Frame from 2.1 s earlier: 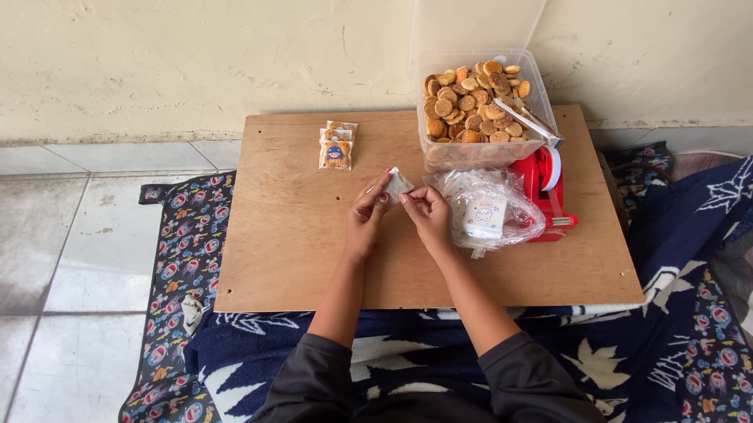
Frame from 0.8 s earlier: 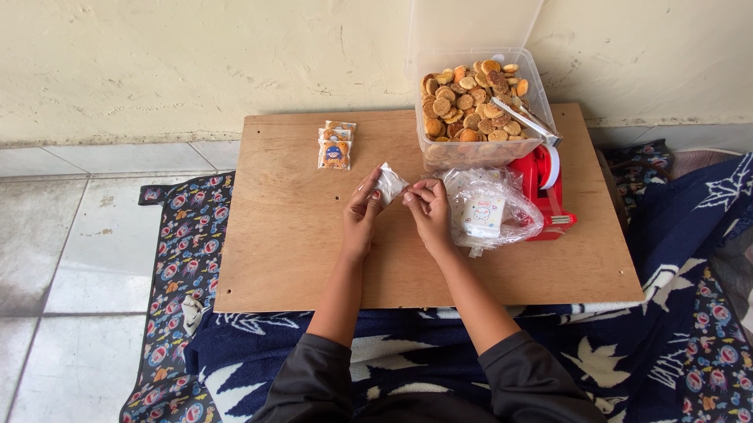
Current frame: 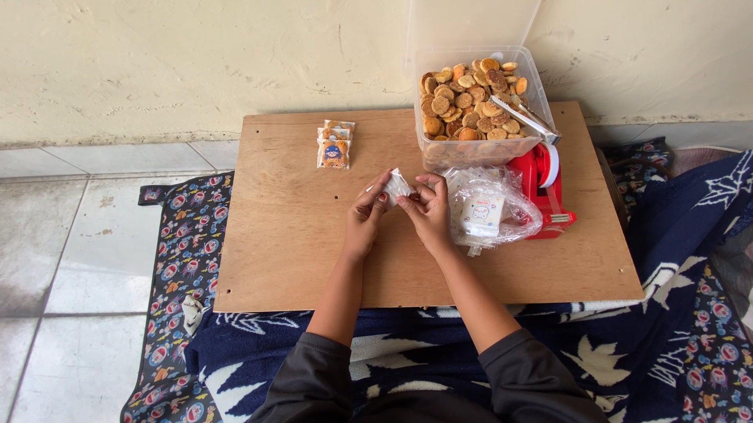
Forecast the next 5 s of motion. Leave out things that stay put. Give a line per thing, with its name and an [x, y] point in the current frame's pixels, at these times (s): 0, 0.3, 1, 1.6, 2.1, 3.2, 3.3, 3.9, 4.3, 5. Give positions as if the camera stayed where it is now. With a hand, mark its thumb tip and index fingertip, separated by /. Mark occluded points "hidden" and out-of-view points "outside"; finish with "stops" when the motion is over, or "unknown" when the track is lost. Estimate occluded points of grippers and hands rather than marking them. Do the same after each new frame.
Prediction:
left hand: [387, 194]/[387, 171] [382, 192]/[381, 170] [381, 193]/[378, 170] [382, 193]/[379, 170] [370, 190]/[364, 166] [381, 194]/[376, 169] [381, 193]/[376, 168] [391, 196]/[390, 172] [386, 195]/[385, 171] [385, 194]/[383, 169]
right hand: [396, 197]/[418, 179] [397, 198]/[419, 180] [399, 199]/[416, 189] [401, 197]/[418, 193] [395, 196]/[400, 190] [400, 197]/[400, 199] [401, 196]/[399, 198] [397, 194]/[403, 187] stops

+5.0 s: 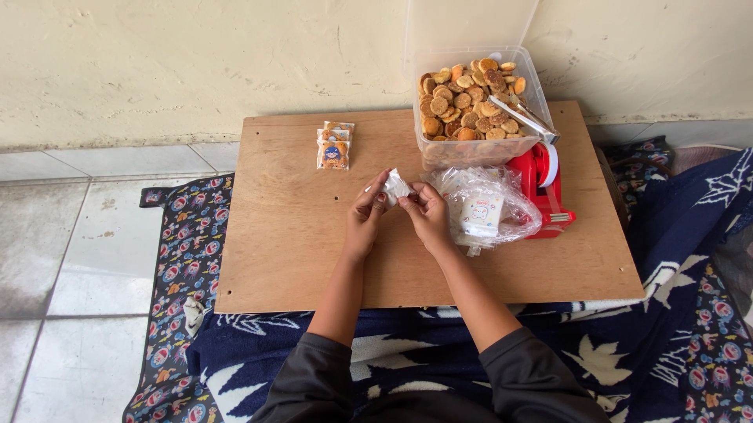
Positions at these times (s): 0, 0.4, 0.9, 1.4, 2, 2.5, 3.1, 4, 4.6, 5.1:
left hand: [384, 195]/[382, 170] [384, 194]/[381, 170] [382, 195]/[381, 170] [383, 195]/[382, 170] [382, 195]/[380, 171] [381, 195]/[380, 170] [381, 193]/[378, 169] [380, 199]/[377, 171] [386, 195]/[380, 181] [381, 193]/[353, 167]
right hand: [398, 198]/[404, 187] [400, 198]/[404, 188] [401, 199]/[403, 189] [401, 199]/[405, 188] [400, 199]/[404, 189] [401, 198]/[403, 188] [400, 198]/[403, 187] [409, 189]/[408, 182] [385, 205]/[387, 192] [402, 196]/[411, 176]

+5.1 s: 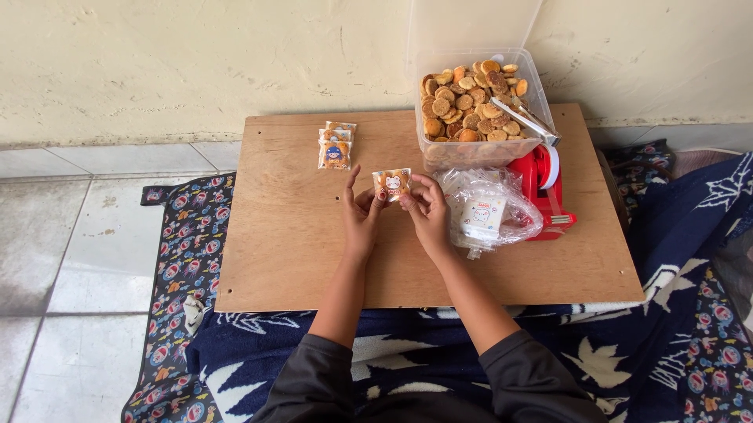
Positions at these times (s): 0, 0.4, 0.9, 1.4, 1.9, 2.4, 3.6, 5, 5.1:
small cookie packet with white cartoon print: [392, 184] [390, 187] [359, 184] [325, 162] [330, 169] [316, 164] [312, 166] stops
left hand: [383, 193]/[355, 166] [386, 199]/[376, 189] [355, 197]/[347, 182] [324, 175]/[312, 156] [324, 175]/[307, 151] [312, 176]/[292, 153] [310, 181]/[290, 154] [307, 188]/[286, 156] [305, 188]/[286, 157]
right hand: [403, 196]/[413, 175] [401, 198]/[416, 181] [374, 202]/[370, 188] [337, 182]/[331, 169] [329, 168]/[345, 140] [314, 168]/[327, 138] [317, 179]/[322, 148] stops

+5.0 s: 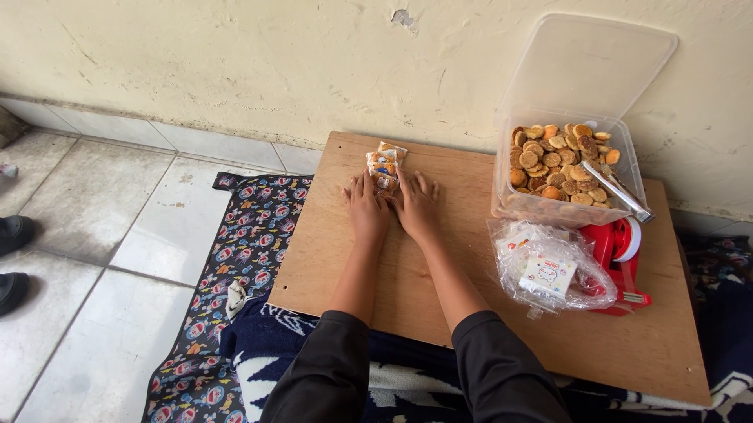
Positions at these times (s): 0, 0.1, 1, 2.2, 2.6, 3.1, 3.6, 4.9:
open clear tub of cookies: [564, 166] [564, 166] [564, 166] [575, 163] [564, 156] [473, 154] [453, 166] [464, 177]
left hand: [378, 205]/[367, 171] [376, 204]/[366, 172] [377, 201]/[367, 168] [539, 168]/[520, 152] [518, 160]/[508, 142] [423, 173]/[418, 148] [403, 188]/[406, 168] [421, 191]/[416, 166]
right hand: [387, 200]/[398, 167] [387, 200]/[398, 167] [403, 199]/[408, 202] [646, 168]/[642, 159] [638, 157]/[631, 148] [533, 146]/[531, 140] [489, 162]/[507, 161] [564, 156]/[582, 139]

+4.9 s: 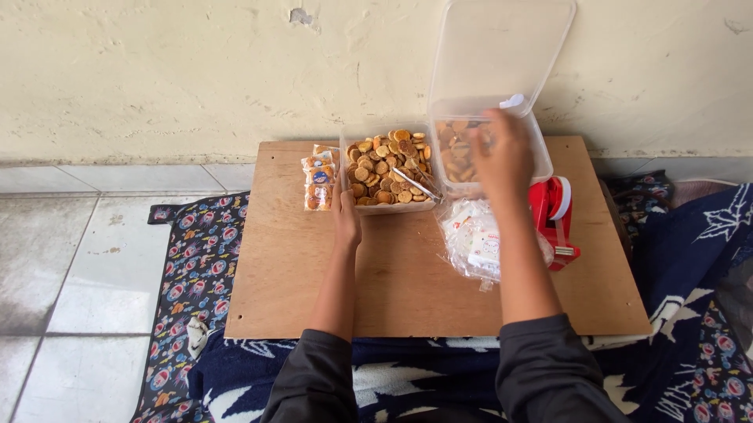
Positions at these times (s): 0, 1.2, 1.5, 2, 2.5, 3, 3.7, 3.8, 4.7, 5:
open clear tub of cookies: [389, 168] [404, 163] stops
empty printed plastic wrapper: hidden hidden hidden hidden [486, 239] [487, 240] [508, 239] [525, 246] [491, 193] [429, 225]
left hand: [350, 189]/[341, 164] [367, 181]/[354, 162] [404, 209]/[408, 193] [467, 261]/[472, 255] [462, 248]/[469, 220] [464, 250]/[473, 225] [468, 246]/[469, 251] [468, 245]/[466, 248] [462, 250]/[477, 232] [375, 211]/[416, 207]
right hand: [474, 132]/[487, 113] [522, 134]/[533, 115] [485, 210]/[479, 202] [495, 252]/[489, 253] [473, 247]/[479, 227] [503, 245]/[495, 229] [518, 249]/[520, 243] [537, 256]/[533, 247] [505, 203]/[504, 201] [447, 229]/[438, 229]

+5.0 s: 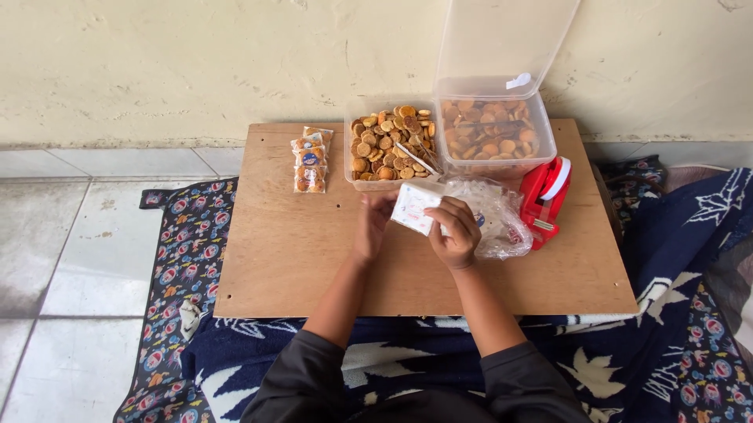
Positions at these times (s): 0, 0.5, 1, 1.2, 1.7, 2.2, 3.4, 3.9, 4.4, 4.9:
metal tongs: [419, 159] [419, 159] [418, 153] [416, 152] [405, 149] [401, 151] [406, 161] [413, 160] [414, 176] [414, 178]
empty printed plastic wrapper: [416, 208] [390, 213] [391, 216] [391, 216] [390, 217] [383, 214] [378, 213] [380, 211] [376, 208] [374, 208]
left hand: [362, 194]/[404, 190] [379, 205]/[385, 194] [386, 204]/[388, 196] [388, 208]/[389, 201] [386, 209]/[387, 201] [378, 211]/[376, 201] [376, 210]/[371, 192] [379, 209]/[373, 190] [373, 208]/[372, 195] [372, 204]/[373, 204]
right hand: [435, 212]/[425, 212] [434, 194]/[427, 181] [421, 176]/[438, 165] [426, 177]/[434, 164] [416, 143]/[418, 127] [405, 146]/[411, 139] [408, 156]/[416, 152] [428, 150]/[432, 150] [432, 169]/[436, 168] [432, 169]/[436, 168]

